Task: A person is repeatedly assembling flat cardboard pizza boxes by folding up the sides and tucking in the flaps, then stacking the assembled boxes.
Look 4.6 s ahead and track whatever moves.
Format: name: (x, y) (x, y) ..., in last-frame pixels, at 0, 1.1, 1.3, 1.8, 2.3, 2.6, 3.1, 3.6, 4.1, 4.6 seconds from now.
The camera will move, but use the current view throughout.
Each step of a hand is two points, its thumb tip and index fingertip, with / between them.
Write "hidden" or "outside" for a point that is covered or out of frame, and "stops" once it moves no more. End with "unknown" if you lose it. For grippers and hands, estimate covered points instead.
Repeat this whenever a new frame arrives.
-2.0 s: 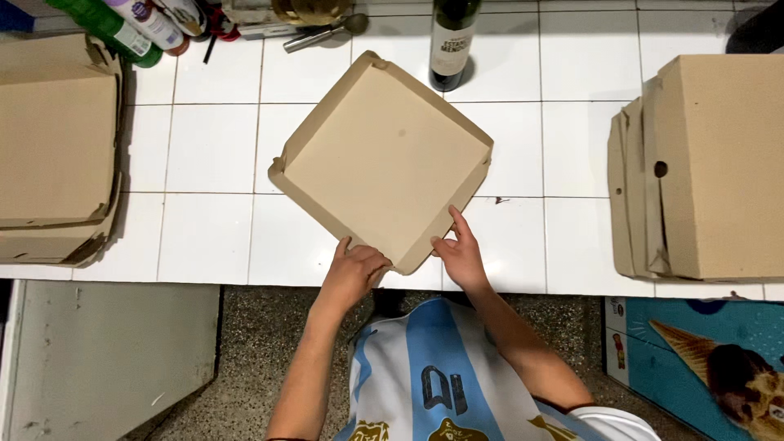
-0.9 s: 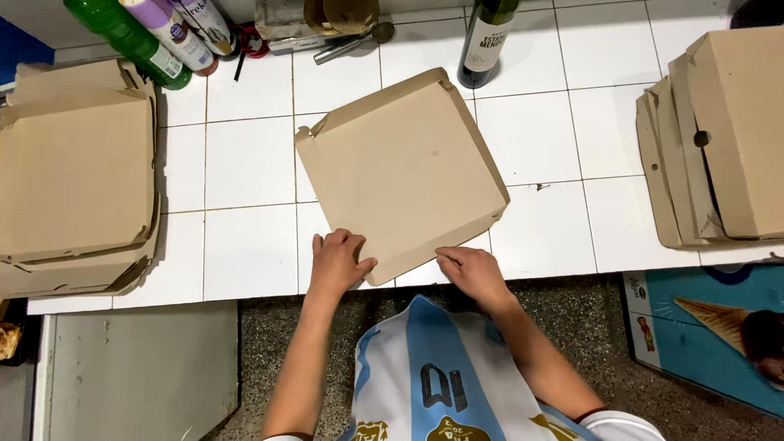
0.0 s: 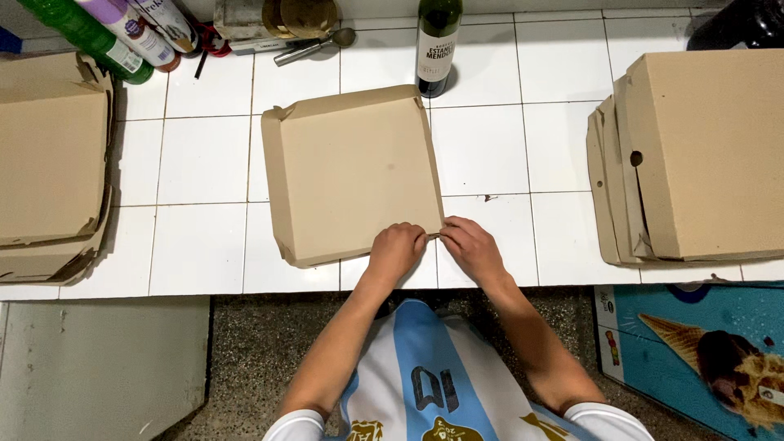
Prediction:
cardboard pizza box tray: (353, 174) (361, 176) (358, 178) (336, 192) (320, 190) (317, 188) (312, 196) (318, 201) (302, 219) (203, 247)
left hand: (423, 237)/(423, 237) (423, 237)/(423, 242) (409, 245)/(415, 246) (382, 271)/(367, 282) (339, 278)/(327, 282) (380, 244)/(366, 233) (399, 222)/(398, 221) (420, 252)/(416, 233) (266, 277)/(239, 273) (146, 307)/(156, 292)
right hand: (443, 236)/(441, 231) (450, 241)/(453, 240) (456, 248)/(455, 243) (445, 215)/(435, 204) (429, 180)/(423, 174) (413, 205)/(413, 197) (416, 231)/(416, 220) (401, 220)/(411, 189) (391, 227)/(399, 190) (324, 227)/(329, 218)

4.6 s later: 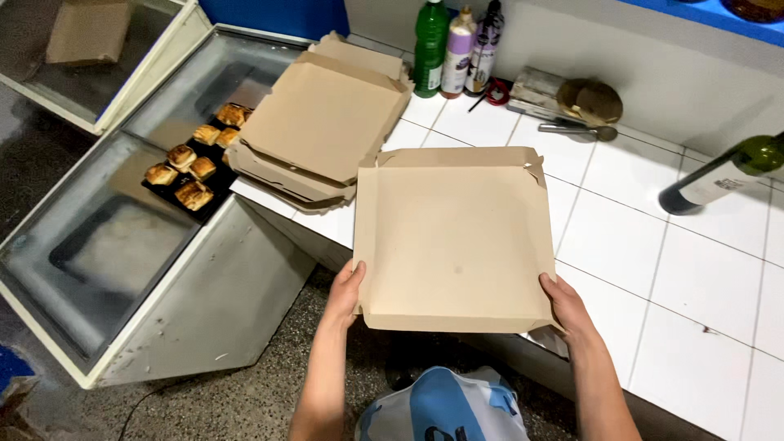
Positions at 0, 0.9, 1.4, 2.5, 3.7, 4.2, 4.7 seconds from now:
cardboard pizza box tray: (454, 240) (307, 106) (297, 87) (297, 98) (395, 142) stops
left hand: (363, 261)/(366, 253) (257, 133)/(258, 130) (272, 116)/(269, 99) (272, 116)/(275, 94) (459, 381)/(473, 373) outside outside
right hand: (541, 274)/(536, 268) (379, 159)/(404, 141) (351, 152)/(382, 135) (360, 156)/(386, 146) unknown

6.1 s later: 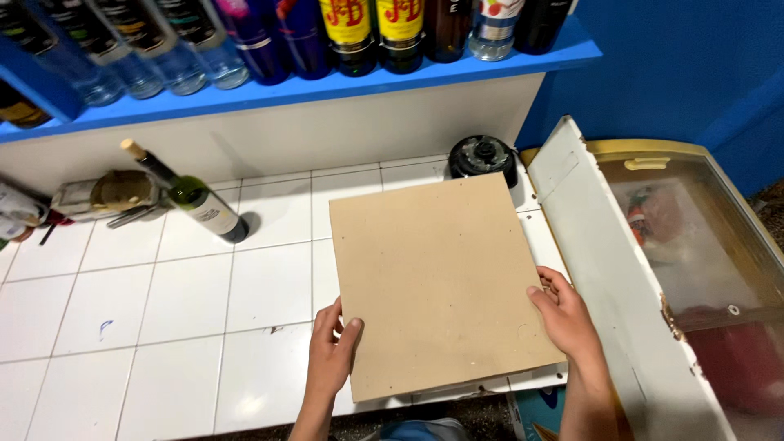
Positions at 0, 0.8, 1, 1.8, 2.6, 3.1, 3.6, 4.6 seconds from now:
notched cardboard pizza box lid: (443, 285) (212, 387) (238, 372) (253, 350) (257, 333) (156, 354) (64, 370) (85, 356)
left hand: (354, 321)/(346, 292) (119, 423)/(132, 397) (160, 400)/(165, 378) (177, 363)/(179, 340) (169, 357)/(173, 333) (61, 408)/(60, 379) outside (20, 374)/(28, 348)
right hand: (530, 289)/(534, 268) (293, 397)/(311, 366) (302, 393)/(319, 366) (321, 387)/(348, 342) (338, 391)/(359, 335) (252, 378)/(260, 340) (131, 382)/(143, 361) (121, 384)/(155, 347)

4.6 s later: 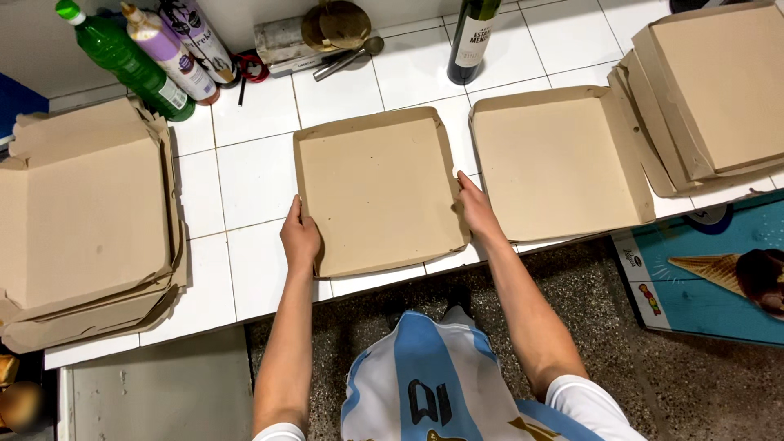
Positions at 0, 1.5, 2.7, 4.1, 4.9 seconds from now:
notched cardboard pizza box lid: (380, 191) (383, 191) (378, 192) (360, 178) (356, 186)
left hand: (306, 219)/(297, 197) (455, 245)/(451, 252) (455, 237)/(453, 229) (395, 260)/(388, 264) (423, 253)/(419, 250)
right hand: (457, 201)/(457, 174) (470, 248)/(473, 246) (467, 252)/(467, 248) (402, 273)/(407, 271) (426, 260)/(418, 241)

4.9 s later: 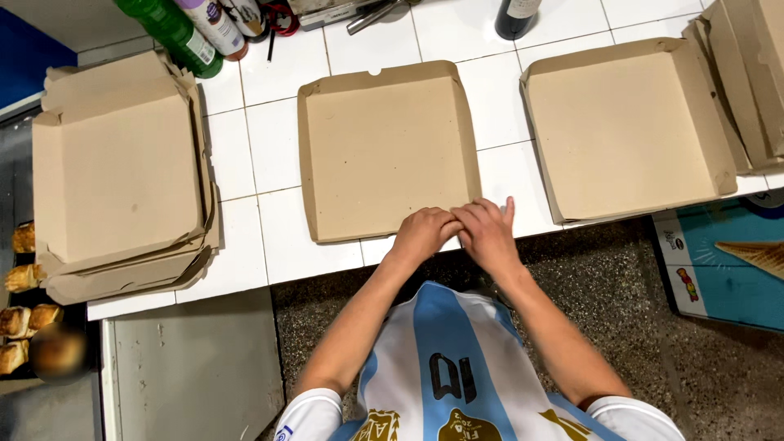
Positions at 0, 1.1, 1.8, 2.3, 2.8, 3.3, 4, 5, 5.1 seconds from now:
notched cardboard pizza box lid: (390, 152) (390, 138) (388, 150) (408, 144) (415, 142) (401, 135) (393, 143) (408, 145) (409, 146)
left hand: (458, 225)/(453, 222) (417, 237)/(423, 230) (413, 242)/(411, 225) (420, 239)/(424, 227) (398, 241)/(397, 238) (421, 229)/(414, 236) (421, 235)/(424, 226) (383, 230)/(369, 230) (383, 226)/(363, 214)
right hand: (460, 233)/(452, 213) (431, 244)/(431, 233) (472, 228)/(468, 227) (445, 228)/(437, 221) (457, 223)/(454, 214) (430, 249)/(439, 247) (459, 232)/(453, 224) (449, 225)/(445, 212) (463, 206)/(466, 183)

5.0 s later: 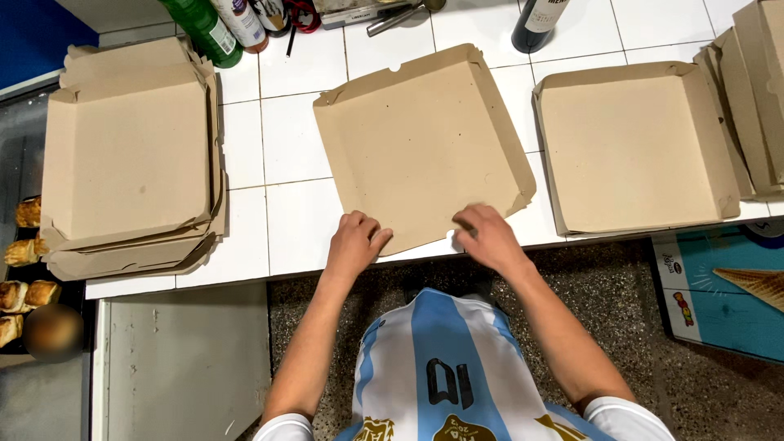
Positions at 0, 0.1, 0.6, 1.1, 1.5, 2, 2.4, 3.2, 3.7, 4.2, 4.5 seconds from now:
notched cardboard pizza box lid: (423, 149) (423, 150) (424, 153) (424, 161) (395, 171) (221, 154) (137, 143) (129, 157) (147, 159) (132, 156) (132, 156)
left hand: (391, 230)/(377, 230) (392, 227)/(373, 214) (380, 212)/(343, 200) (352, 209)/(351, 204) (315, 232)/(312, 224) (132, 228)/(129, 219) (61, 197)/(66, 193) (73, 198)/(58, 185) (82, 197)/(68, 176) (84, 193)/(68, 171) (180, 215)/(182, 203)
right hand: (457, 231)/(453, 218) (472, 213)/(476, 191) (498, 182)/(526, 164) (510, 174)/(508, 169) (499, 175)/(493, 169) (322, 169)/(323, 153) (211, 169)/(222, 144) (171, 204)/(198, 153) (203, 205)/(224, 168) (221, 202)/(244, 186) (301, 237)/(310, 248)

